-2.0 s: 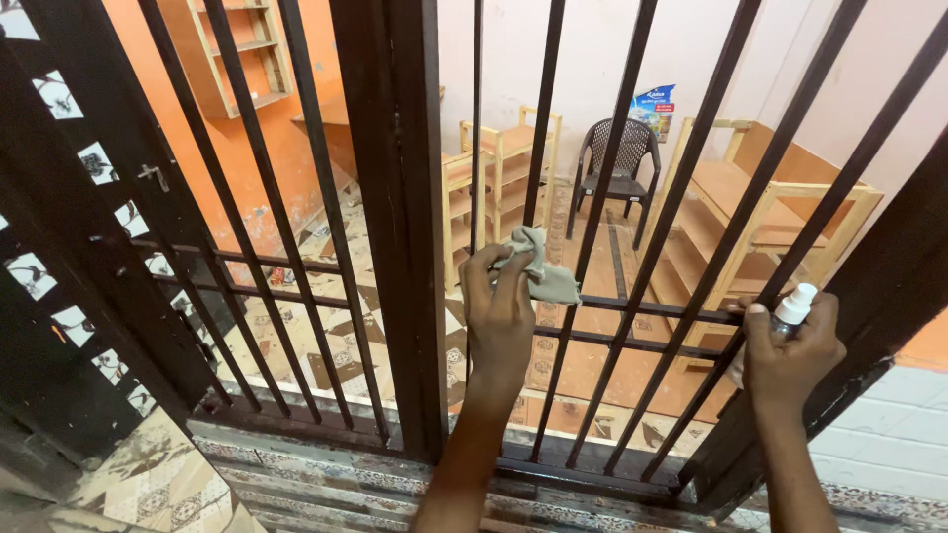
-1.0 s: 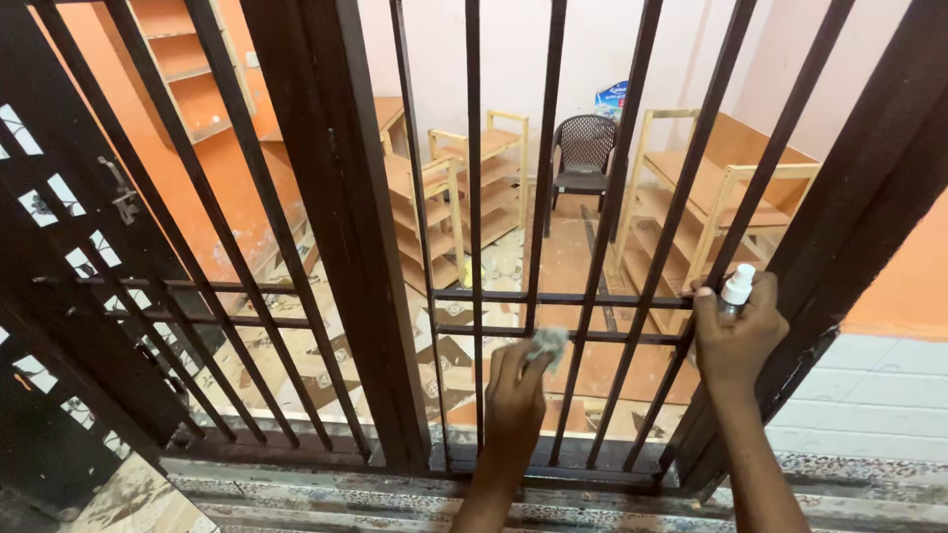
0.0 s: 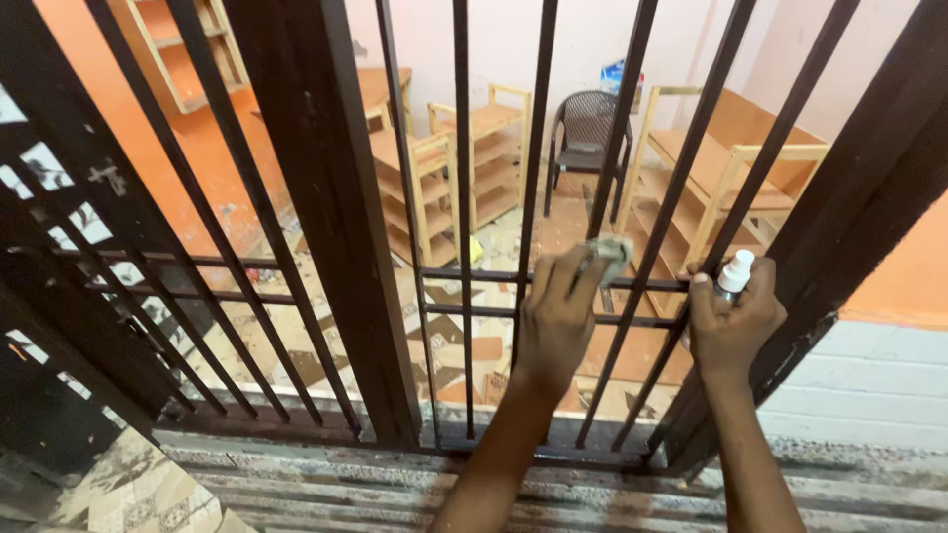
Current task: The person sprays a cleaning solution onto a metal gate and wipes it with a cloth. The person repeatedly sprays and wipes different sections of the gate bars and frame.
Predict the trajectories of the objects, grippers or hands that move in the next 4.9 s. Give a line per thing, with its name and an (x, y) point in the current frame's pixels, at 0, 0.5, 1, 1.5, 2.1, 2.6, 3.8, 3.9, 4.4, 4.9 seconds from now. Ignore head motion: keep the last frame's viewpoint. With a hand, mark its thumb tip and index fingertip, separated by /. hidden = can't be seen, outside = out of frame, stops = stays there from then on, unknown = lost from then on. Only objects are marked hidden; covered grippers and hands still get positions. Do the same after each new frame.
grey-green cleaning cloth: (607, 258) (653, 267) (649, 306) (639, 323) (717, 297) (594, 433) (615, 472) (610, 472) (684, 446) (713, 445)
clear spray bottle with white nozzle: (726, 292) (727, 290) (723, 294) (722, 296) (714, 439) (622, 411) (461, 415) (461, 418) (468, 425) (462, 466)
left hand: (582, 292)/(599, 260) (641, 314)/(658, 284) (630, 328)/(645, 305) (624, 343)/(634, 325) (688, 321)/(706, 296) (590, 424)/(597, 397) (469, 395)/(436, 338) (472, 400)/(440, 340) (479, 386)/(429, 359) (464, 429)/(401, 417)
right hand: (705, 269)/(720, 280) (702, 267)/(725, 274) (700, 271)/(717, 275) (700, 269)/(717, 275) (717, 409)/(744, 407) (607, 418)/(644, 368) (608, 463)/(619, 442) (616, 462)/(617, 445) (674, 439)/(672, 416) (488, 445)/(478, 430)

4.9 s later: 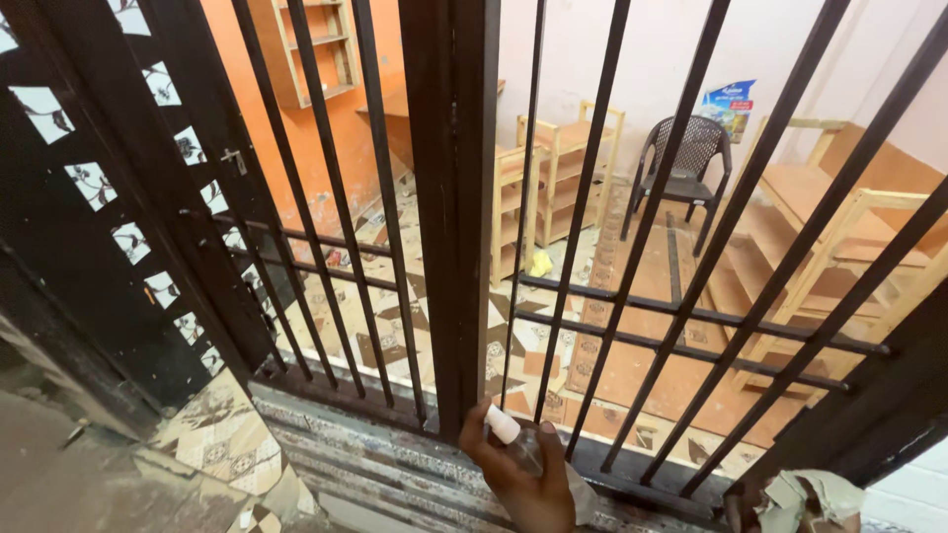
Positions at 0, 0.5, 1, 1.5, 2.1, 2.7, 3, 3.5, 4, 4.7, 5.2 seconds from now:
grey-green cleaning cloth: (807, 500) (804, 510) outside outside outside outside outside (720, 478) (728, 481) (674, 461) (594, 391)
clear spray bottle with white nozzle: (536, 459) (516, 437) (576, 449) (640, 457) (659, 459) (584, 453) (546, 449) (525, 433) (533, 437) (593, 463) (597, 449)
left hand: (542, 424)/(483, 401) (525, 410)/(465, 383) (594, 429)/(549, 384) (659, 440)/(619, 389) (679, 448)/(638, 394) (600, 431)/(559, 387) (564, 423)/(513, 387) (538, 405)/(494, 370) (544, 405)/(504, 376) (615, 446)/(601, 402) (583, 410)/(586, 381)
right hand: (556, 449)/(548, 431) (490, 439)/(481, 424) (784, 504)/(787, 488) outside/(871, 525) outside outside/(825, 527) (801, 521)/(794, 491) (746, 470)/(740, 444) (755, 470)/(745, 438) (714, 454)/(724, 452) (588, 469)/(610, 410)

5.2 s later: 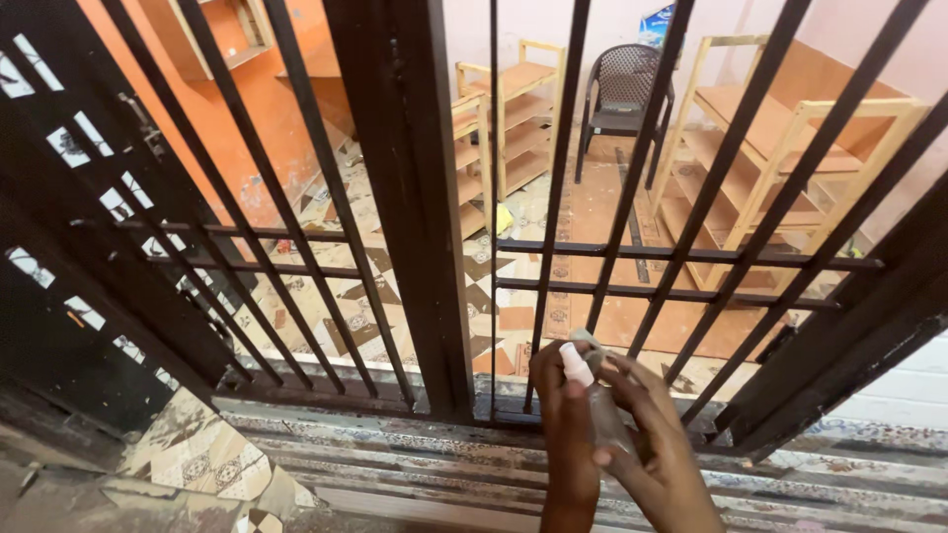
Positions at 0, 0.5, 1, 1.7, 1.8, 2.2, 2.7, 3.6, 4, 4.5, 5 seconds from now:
grey-green cleaning cloth: (590, 352) (544, 247) (532, 227) (594, 206) (586, 238) (612, 203) (630, 268) (745, 244) (758, 263) (730, 325) (707, 313)
clear spray bottle with white nozzle: (601, 412) (704, 398) (742, 415) (782, 417) (770, 418) (792, 303) (859, 215) (846, 209) (860, 210) (857, 208) (862, 217)
left hand: (582, 375)/(578, 342) (551, 268)/(546, 245) (538, 257)/(539, 244) (595, 240)/(597, 221) (595, 258)/(593, 247) (612, 242)/(614, 232) (638, 292)/(632, 291) (720, 293)/(745, 265) (752, 294)/(761, 275) (728, 349)/(736, 336) (703, 334)/(704, 323)
right hand: (596, 434)/(607, 368) (708, 401)/(720, 363) (760, 412)/(756, 370) (812, 419)/(797, 375) (794, 413)/(785, 375) (766, 279)/(805, 257) (832, 194)/(862, 177) (819, 203)/(862, 149) (824, 209)/(828, 183) (810, 210)/(819, 188) (815, 199)/(834, 197)

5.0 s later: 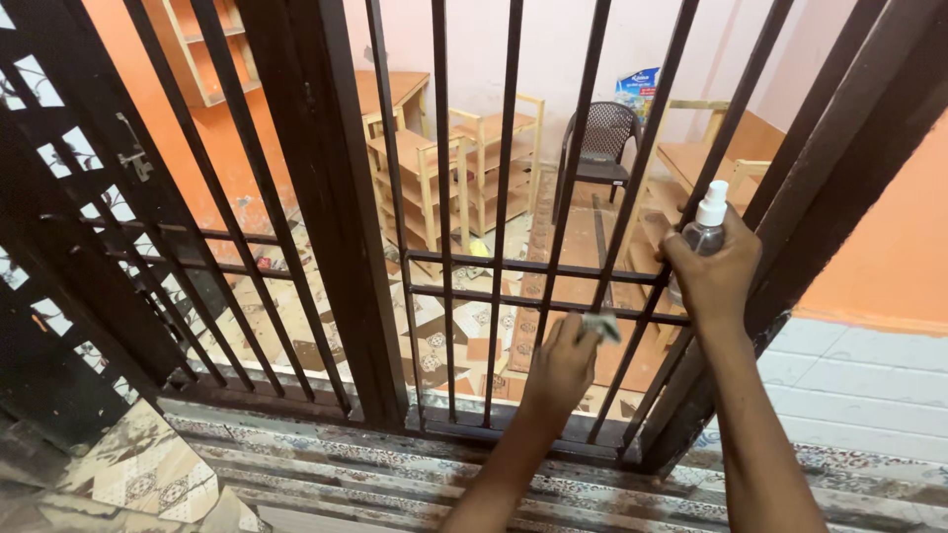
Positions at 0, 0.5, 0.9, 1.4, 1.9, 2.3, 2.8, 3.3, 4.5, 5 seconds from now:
grey-green cleaning cloth: (600, 326) (552, 307) (507, 254) (476, 272) (463, 295) (507, 290) (571, 266) (605, 250) (629, 320) (592, 332)
clear spray bottle with white nozzle: (702, 244) (698, 246) (704, 247) (709, 252) (712, 254) (708, 256) (699, 254) (693, 257) (719, 220) (720, 217)
left hand: (597, 345)/(597, 335) (544, 318)/(559, 301) (514, 278)/(509, 263) (479, 291)/(476, 272) (459, 311)/(467, 300) (517, 299)/(520, 288) (556, 283)/(561, 263) (597, 275)/(614, 252) (620, 343)/(640, 330) (596, 349)/(601, 345)
right hand: (668, 229)/(683, 228) (670, 229)/(683, 222) (676, 234)/(687, 231) (681, 242)/(694, 226) (690, 244)/(700, 228) (681, 241)/(694, 225) (672, 239)/(688, 219) (665, 240)/(682, 217) (694, 209)/(692, 193) (695, 212)/(695, 204)

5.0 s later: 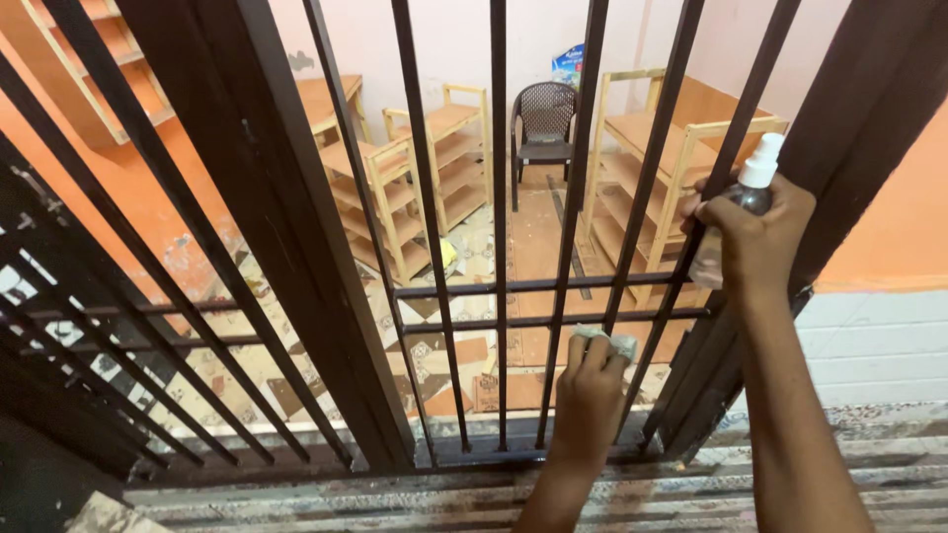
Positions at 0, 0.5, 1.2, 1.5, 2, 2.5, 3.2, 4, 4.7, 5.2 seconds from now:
grey-green cleaning cloth: (610, 343) (566, 329) (531, 341) (476, 303) (515, 330) (528, 282) (558, 350) (583, 298) (587, 320) (545, 328)
clear spray bottle with white nozzle: (741, 207) (744, 216) (743, 218) (751, 223) (744, 226) (745, 219) (735, 227) (731, 227) (725, 229) (724, 234)
left hand: (619, 361)/(623, 357) (556, 350)/(565, 334) (516, 357)/(520, 345) (468, 319)/(459, 299) (505, 339)/(507, 326) (522, 304)/(522, 286) (546, 341)/(550, 324) (594, 311)/(595, 302) (597, 338)/(605, 326) (528, 327)/(536, 322)
right hand: (712, 204)/(710, 195) (709, 210)/(707, 200) (715, 215)/(714, 200) (719, 217)/(725, 201) (710, 218)/(711, 203) (711, 215)/(712, 205) (698, 216)/(703, 202) (697, 216)/(701, 203) stops

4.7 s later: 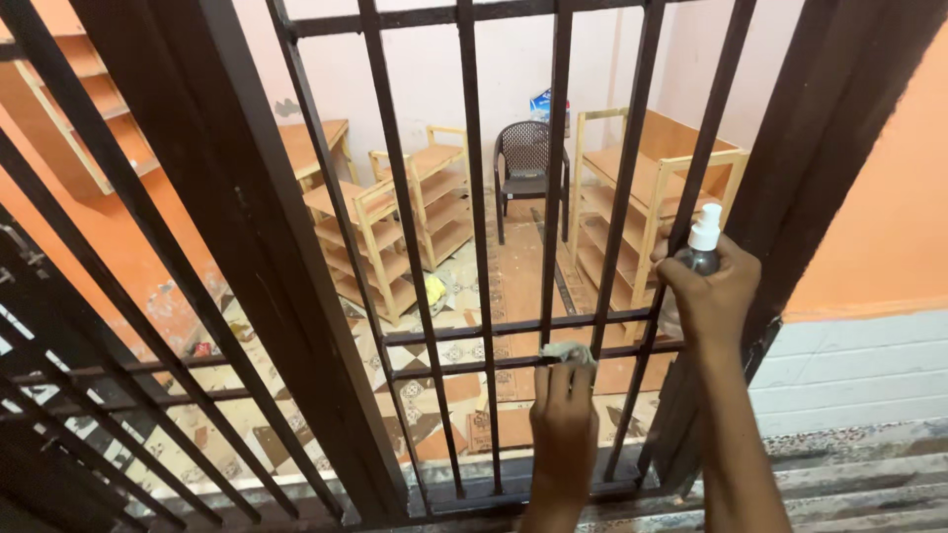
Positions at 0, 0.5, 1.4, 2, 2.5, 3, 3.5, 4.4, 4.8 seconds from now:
grey-green cleaning cloth: (570, 355) (529, 365) (465, 361) (524, 375) (529, 386) (535, 385) (583, 363) (649, 386) (632, 372)
clear spray bottle with white nozzle: (693, 266) (692, 271) (695, 265) (687, 271) (687, 271) (684, 277) (678, 298) stops
left hand: (581, 373)/(587, 360) (513, 364)/(520, 360) (467, 395)/(469, 378) (525, 402)/(520, 388) (543, 407)/(529, 380) (544, 402)/(532, 377) (582, 371)/(572, 357) (638, 375)/(629, 358) (619, 382)/(618, 354)
right hand: (665, 260)/(667, 239) (662, 259)/(666, 244) (664, 252)/(669, 242) (658, 258)/(662, 244) (657, 261)/(659, 246) (651, 274)/(657, 255) (651, 296)/(648, 275) (645, 294)/(646, 282) (644, 291)/(648, 282)

